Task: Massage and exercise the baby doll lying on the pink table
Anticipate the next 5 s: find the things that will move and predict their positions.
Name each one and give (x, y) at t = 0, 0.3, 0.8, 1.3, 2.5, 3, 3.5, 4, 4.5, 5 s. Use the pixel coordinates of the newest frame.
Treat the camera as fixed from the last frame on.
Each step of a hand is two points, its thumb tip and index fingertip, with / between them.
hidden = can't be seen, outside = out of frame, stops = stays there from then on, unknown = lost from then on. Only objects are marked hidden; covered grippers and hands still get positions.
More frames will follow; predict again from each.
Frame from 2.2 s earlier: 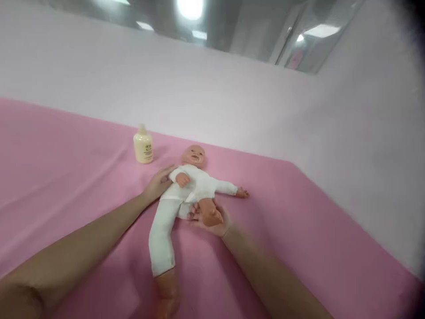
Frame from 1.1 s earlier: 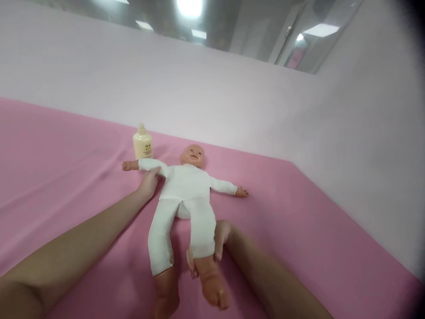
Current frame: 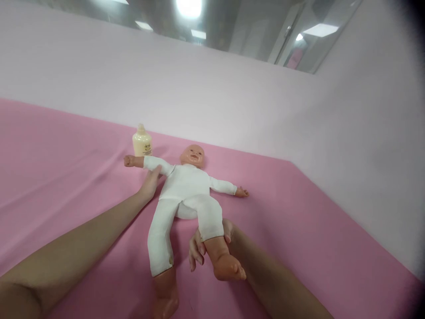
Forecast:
left hand: (162, 164)/(167, 163) (180, 183)/(181, 168) (181, 182)/(181, 168) (166, 167)/(167, 164) (168, 169)/(168, 166) (175, 180)/(180, 170) (175, 174)/(174, 166) (164, 166)/(163, 164) (162, 165)/(161, 162) (172, 171)/(172, 166)
right hand: (227, 240)/(198, 245) (207, 197)/(195, 205) (206, 200)/(191, 207) (216, 266)/(190, 258) (230, 237)/(204, 250) (209, 191)/(195, 206) (211, 195)/(193, 209) (206, 258)/(188, 257) (203, 263)/(183, 258) (216, 209)/(200, 226)

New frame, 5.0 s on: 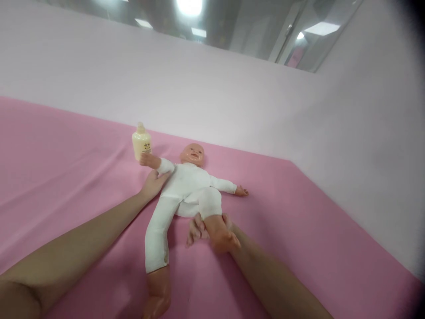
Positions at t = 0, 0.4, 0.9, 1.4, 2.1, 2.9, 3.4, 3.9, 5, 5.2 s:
left hand: (172, 170)/(171, 164) (177, 180)/(179, 168) (176, 178)/(177, 166) (158, 162)/(162, 163) (159, 163)/(161, 162) (175, 180)/(179, 167) (173, 174)/(174, 167) (160, 164)/(162, 161) (175, 177)/(178, 167) (175, 179)/(179, 168)
right hand: (215, 208)/(199, 225) (211, 187)/(199, 202) (214, 189)/(200, 203) (208, 264)/(192, 260) unknown

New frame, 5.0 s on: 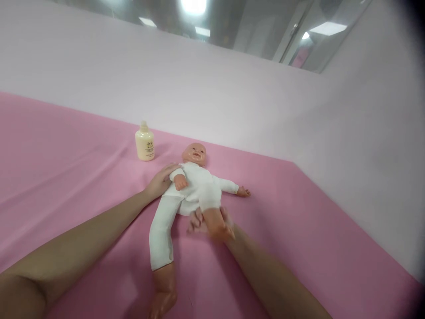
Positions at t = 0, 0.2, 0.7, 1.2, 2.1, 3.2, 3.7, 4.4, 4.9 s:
left hand: (177, 176)/(181, 167) (177, 178)/(181, 167) (176, 178)/(181, 167) (165, 164)/(165, 162) (173, 171)/(174, 164) (164, 165)/(164, 162) (163, 163)/(164, 161) (175, 179)/(181, 167) (175, 180)/(181, 167)
right hand: (216, 197)/(199, 214) (212, 191)/(199, 206) (211, 188)/(198, 205) (197, 240)/(187, 240) (209, 217)/(194, 222) (209, 264)/(189, 260) (209, 268)/(183, 261) (211, 194)/(196, 204) (209, 194)/(195, 204)

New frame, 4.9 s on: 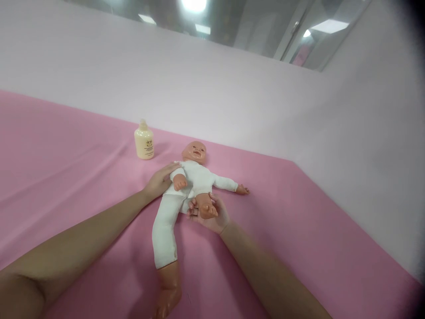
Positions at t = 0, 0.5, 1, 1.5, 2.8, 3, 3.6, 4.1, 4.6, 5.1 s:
left hand: (175, 178)/(181, 165) (163, 163)/(162, 159) (161, 162)/(159, 157) (171, 168)/(172, 161) (164, 166)/(162, 161) (162, 166)/(160, 158) (161, 164)/(159, 158) (178, 178)/(182, 168) (178, 179)/(183, 169) (167, 167)/(169, 161)

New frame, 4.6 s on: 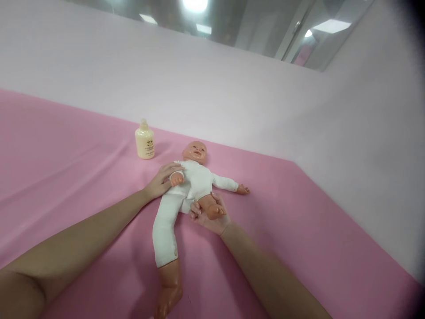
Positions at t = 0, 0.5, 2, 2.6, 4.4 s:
left hand: (179, 179)/(184, 169) (167, 167)/(169, 161) (177, 173)/(181, 167) (175, 173)/(184, 166) (173, 175)/(182, 165)
right hand: (211, 190)/(203, 207) (221, 194)/(206, 212) (214, 200)/(198, 217) (207, 192)/(194, 208) (225, 211)/(206, 225)

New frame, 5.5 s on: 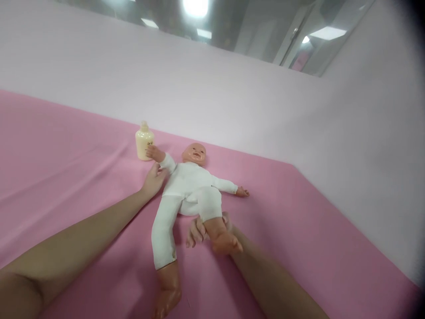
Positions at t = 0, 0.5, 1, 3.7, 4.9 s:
left hand: (168, 169)/(168, 163) (166, 166)/(161, 157) (166, 166)/(164, 161) (177, 178)/(182, 169) (164, 166)/(163, 160)
right hand: (225, 219)/(203, 232) (208, 265)/(190, 263) unknown

